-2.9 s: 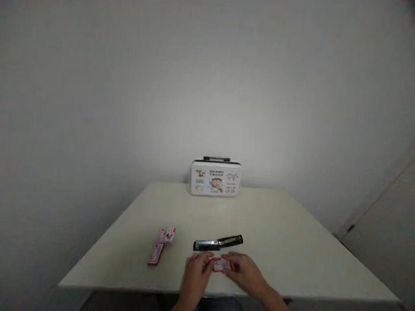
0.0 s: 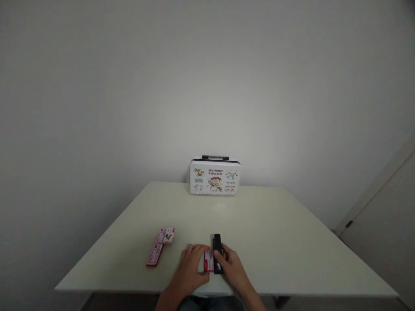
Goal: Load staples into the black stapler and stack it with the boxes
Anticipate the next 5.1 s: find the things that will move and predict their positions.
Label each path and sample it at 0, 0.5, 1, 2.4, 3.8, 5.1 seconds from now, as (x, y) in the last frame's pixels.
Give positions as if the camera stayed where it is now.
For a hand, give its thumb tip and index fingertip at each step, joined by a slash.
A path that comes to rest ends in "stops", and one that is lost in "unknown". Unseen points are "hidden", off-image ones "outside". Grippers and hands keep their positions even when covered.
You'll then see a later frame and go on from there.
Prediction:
black stapler: (218, 253) (215, 254) (214, 253) (212, 254) (271, 240) (272, 243)
red and white sliding staple box: (209, 261) (204, 265) (204, 265) (204, 265) (269, 256) (264, 253)
pink staple box: (155, 254) (164, 265) (205, 258) (203, 257) (268, 246) (266, 245)
small white printed box: (169, 235) (169, 235) (169, 235) (171, 236) (257, 229) (258, 232)
left hand: (204, 275)/(212, 251) (166, 268)/(162, 250) (215, 280)/(210, 253) (178, 234)/(177, 230) (262, 228)/(252, 224) (201, 250)/(201, 234)
right hand: (217, 251)/(215, 247) (213, 252)/(213, 245) (213, 251)/(211, 248) (214, 257)/(219, 243) (275, 261)/(266, 243) unknown

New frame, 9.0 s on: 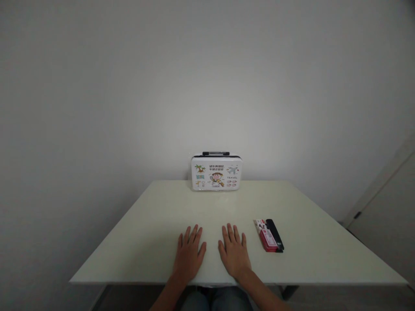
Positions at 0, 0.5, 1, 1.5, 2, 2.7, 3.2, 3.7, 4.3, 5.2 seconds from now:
black stapler: (275, 235) (275, 235) (275, 235) (275, 235) (250, 235) (218, 234) (231, 235) stops
red and white sliding staple box: (268, 245) (268, 245) (268, 245) (268, 245) (243, 246) (211, 247) (199, 241) (199, 241) (213, 252) (213, 255)
pink staple box: (270, 238) (270, 238) (270, 238) (270, 238) (244, 238) (210, 238) (191, 243) (171, 247) (168, 250) (168, 250)
small white printed box: (261, 225) (261, 225) (261, 225) (261, 225) (261, 223) (210, 224) (205, 218) stops

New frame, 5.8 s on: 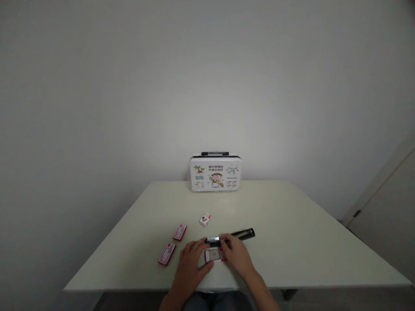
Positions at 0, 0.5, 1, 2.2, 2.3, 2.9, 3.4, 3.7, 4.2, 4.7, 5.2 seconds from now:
black stapler: (230, 238) (230, 238) (230, 238) (218, 240) (218, 240) (232, 243) (198, 242) (177, 241) (171, 241) stops
red and white sliding staple box: (215, 255) (207, 256) (217, 256) (175, 258) (175, 257) (201, 234) (186, 240) (177, 244) (160, 250) stops
pink staple box: (167, 253) (167, 253) (167, 253) (168, 252) (169, 250) hidden hidden hidden (151, 249) stops
pink staple box: (180, 232) (180, 232) (180, 232) (180, 232) (180, 232) (186, 231) (191, 231) (164, 230) (158, 232) stops
small white printed box: (205, 219) (205, 219) (205, 219) (205, 219) (205, 219) (205, 219) (197, 233) (170, 231) (164, 231) stops
left hand: (209, 264)/(211, 247) (210, 264)/(208, 252) (213, 265)/(214, 252) (178, 255)/(170, 246) (178, 253)/(172, 242) (202, 233)/(200, 219) (197, 247)/(198, 235) (168, 245)/(171, 235) (205, 245)/(204, 231) (210, 246)/(208, 230) unknown
right hand: (222, 241)/(220, 240) (210, 248)/(207, 249) (228, 256)/(229, 257) (222, 244)/(223, 238) (222, 245)/(223, 238) (229, 242)/(235, 244) unknown

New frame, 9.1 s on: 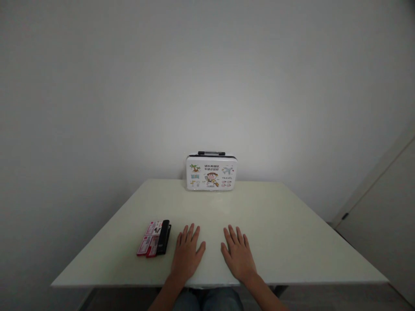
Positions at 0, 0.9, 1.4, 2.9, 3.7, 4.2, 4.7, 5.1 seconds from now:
black stapler: (164, 238) (164, 238) (164, 235) (208, 232) (208, 232) (208, 232) (208, 232) (212, 238)
red and white sliding staple box: (152, 247) (152, 247) (152, 247) (197, 255) (201, 252) (215, 250) (209, 252) (208, 255)

